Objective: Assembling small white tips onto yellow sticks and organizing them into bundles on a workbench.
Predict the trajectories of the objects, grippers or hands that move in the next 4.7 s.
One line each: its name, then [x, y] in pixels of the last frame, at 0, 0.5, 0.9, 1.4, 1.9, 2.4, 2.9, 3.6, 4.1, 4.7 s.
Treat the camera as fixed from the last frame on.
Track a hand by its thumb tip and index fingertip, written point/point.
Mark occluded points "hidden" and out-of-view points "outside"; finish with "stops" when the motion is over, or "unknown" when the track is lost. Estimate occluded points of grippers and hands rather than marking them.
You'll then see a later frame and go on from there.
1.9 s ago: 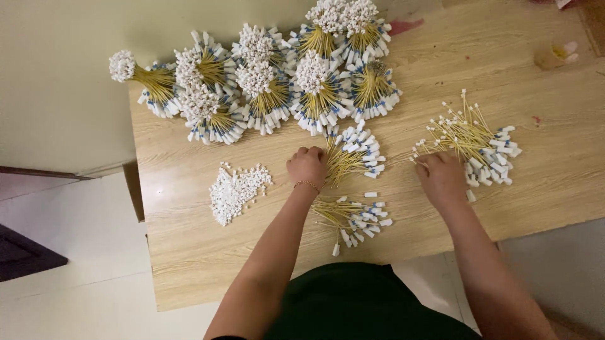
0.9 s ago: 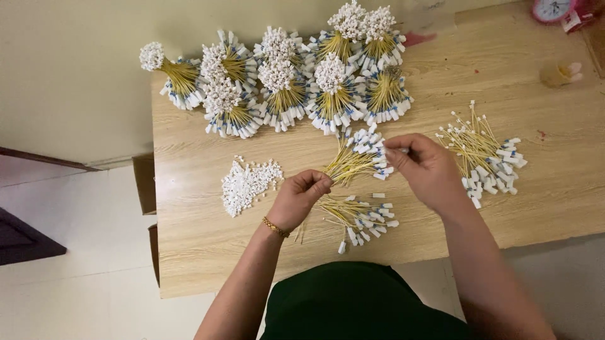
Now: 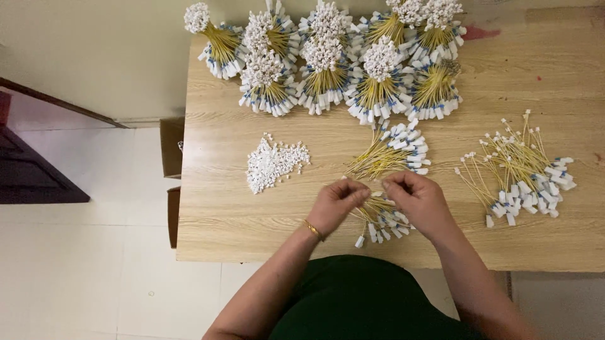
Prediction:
yellow wire with white and blue connector: [380, 187] [389, 181] [396, 174] [406, 177] [407, 176] [405, 177] [403, 177] [403, 177] [403, 173] [420, 164]
small white plastic tip: hidden [304, 160] [351, 160] [379, 168] [381, 170] [380, 171] [378, 170] [379, 170] [384, 168] [389, 162]
left hand: [368, 194]/[366, 189] [308, 164]/[308, 163] [353, 161]/[351, 159] [373, 167]/[377, 168] [375, 169]/[380, 170] [374, 170]/[378, 170] [372, 169]/[376, 172] [373, 169]/[378, 171] [378, 168]/[381, 170] [384, 160]/[388, 154]
right hand: [385, 187]/[382, 185] [386, 184]/[384, 178] [390, 177]/[390, 171] [399, 178]/[400, 175] [401, 172]/[401, 174] [398, 172]/[402, 178] [394, 173]/[399, 179] [395, 173]/[397, 175] [405, 172]/[403, 172] [432, 171]/[424, 168]

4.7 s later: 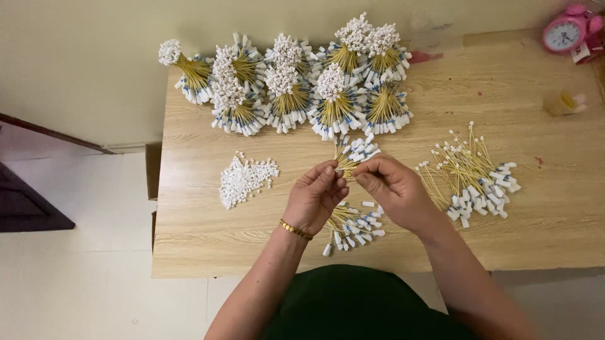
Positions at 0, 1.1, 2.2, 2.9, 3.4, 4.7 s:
yellow wire with white and blue connector: [357, 170] [360, 183] [354, 194] [432, 196] hidden hidden
yellow wire with white and blue connector: hidden hidden hidden [344, 201] [346, 185] [365, 183]
small white plastic tip: [337, 171] [343, 183] [342, 193] hidden hidden hidden
left hand: [332, 169]/[337, 164] [337, 183]/[338, 175] [337, 192]/[335, 182] [354, 200]/[350, 199] [352, 193]/[349, 179] [337, 196]/[340, 195]
right hand: [360, 175]/[354, 173] [355, 183]/[362, 189] [346, 193]/[353, 199] [424, 181]/[431, 181] [354, 180]/[351, 178] [397, 161]/[396, 157]

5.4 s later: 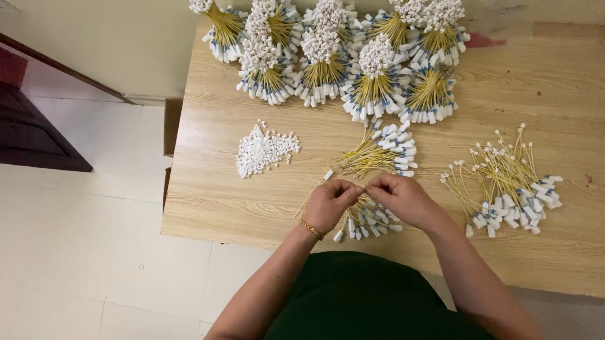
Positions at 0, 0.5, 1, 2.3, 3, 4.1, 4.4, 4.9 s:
yellow wire with white and blue connector: [369, 190] [383, 176] [398, 167] [400, 170] [401, 175] [398, 173] [401, 173] [402, 177]
small white plastic tip: hidden [289, 158] [369, 164] [371, 163] [375, 171] [370, 165] [372, 168] [376, 171]
left hand: [361, 190]/[357, 192] [294, 165]/[288, 165] [369, 172]/[367, 164] [366, 166]/[371, 161] [370, 173]/[374, 167] [365, 164]/[370, 162] [369, 167]/[373, 164] [371, 170]/[374, 165]
right hand: [370, 190]/[368, 191] [378, 181]/[376, 181] [390, 169]/[389, 168] [394, 171]/[392, 176] [390, 175]/[392, 180] [388, 175]/[387, 170] [389, 173]/[392, 174] [392, 175]/[395, 177]

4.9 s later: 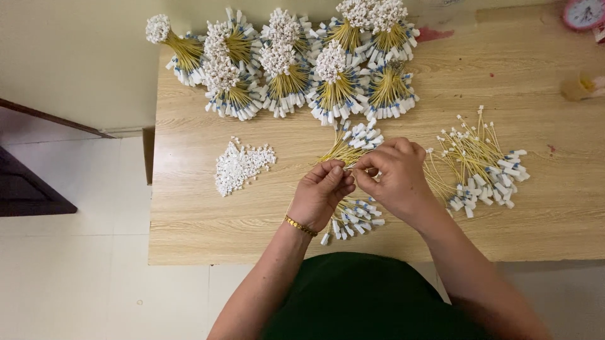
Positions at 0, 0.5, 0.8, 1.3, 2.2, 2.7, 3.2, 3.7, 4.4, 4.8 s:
yellow wire with white and blue connector: [361, 171] [361, 171] [384, 170] [416, 174] [428, 192] [428, 192] hidden hidden hidden hidden
yellow wire with white and blue connector: hidden [290, 206] [290, 206] [290, 206] [294, 198] [308, 170] [337, 182] [361, 183] [354, 183] [352, 177]
left hand: [339, 169]/[342, 164] [346, 171]/[349, 167] [336, 174]/[335, 168] [340, 193]/[332, 186] [293, 201]/[286, 197] [294, 177]/[291, 175] [343, 183]/[341, 175] [338, 189]/[339, 194] [350, 188]/[352, 192] [350, 179]/[354, 178]
right hand: [357, 170]/[359, 172] [354, 169]/[357, 174] [383, 176]/[378, 168] [396, 178]/[399, 172] [357, 201]/[354, 194] [344, 181]/[340, 160] [345, 183]/[342, 176] [402, 166]/[397, 164] [368, 179]/[363, 175] [361, 180]/[362, 178]

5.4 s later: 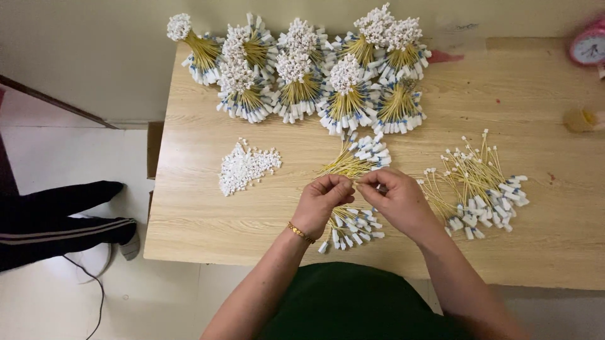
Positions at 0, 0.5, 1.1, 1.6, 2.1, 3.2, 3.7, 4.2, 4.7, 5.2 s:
yellow wire with white and blue connector: [361, 184] [363, 181] [367, 182] [360, 185] [368, 187] [381, 192] [377, 193] [370, 195] [371, 193] [375, 189]
small white plastic tip: hidden hidden hidden [269, 173] [307, 178] [355, 186] [357, 189] [352, 184] [352, 184] [356, 187]
left hand: [350, 184]/[350, 183] [348, 184]/[350, 183] [326, 186]/[329, 184] [277, 178]/[267, 175] [307, 174]/[299, 175] [348, 185]/[357, 183] [350, 187]/[356, 185] [345, 180]/[350, 180] [346, 183]/[350, 182] [348, 185]/[352, 182]
right hand: [360, 186]/[360, 184] [363, 186]/[361, 185] [358, 189]/[360, 186] [362, 190]/[362, 189] [362, 191]/[361, 187] [368, 190]/[369, 189] [364, 190]/[367, 194] [362, 194]/[358, 192] [363, 191]/[362, 194] [366, 188]/[371, 193]

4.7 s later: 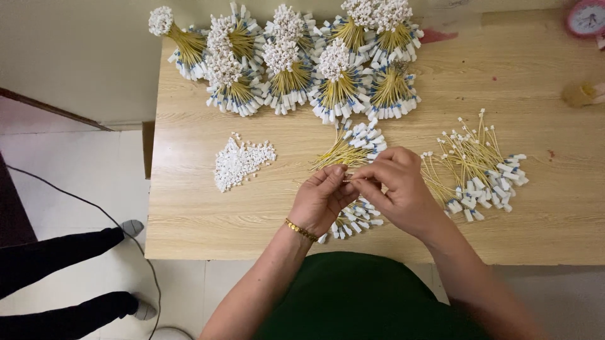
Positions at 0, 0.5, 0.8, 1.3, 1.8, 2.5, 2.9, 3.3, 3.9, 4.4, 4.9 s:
yellow wire with white and blue connector: [359, 180] [365, 177] [365, 177] [367, 178] [435, 180] [434, 186] hidden hidden hidden hidden hidden
yellow wire with white and blue connector: hidden hidden hidden hidden [325, 172] [347, 175] [371, 164] [375, 166] [374, 172] stops
small white plastic tip: [345, 173] [349, 175] [350, 177] [355, 178] [417, 175] [417, 164] hidden hidden hidden hidden hidden
left hand: [339, 172]/[344, 171] [342, 174]/[346, 170] [342, 176]/[346, 172] [349, 178]/[351, 175] [319, 175]/[317, 171] [351, 180]/[348, 176] [338, 178]/[339, 176] [341, 176]/[344, 168] [343, 184]/[344, 183] [336, 181]/[332, 169] [364, 183]/[365, 180]
right hand: [354, 179]/[353, 182] [359, 176]/[363, 181] [360, 177]/[363, 180] [361, 178]/[364, 182] [419, 181]/[425, 178] [351, 177]/[346, 165] [413, 148]/[411, 145] [412, 154]/[409, 152] [412, 153]/[409, 153] [412, 156]/[411, 154] [389, 167]/[386, 163]

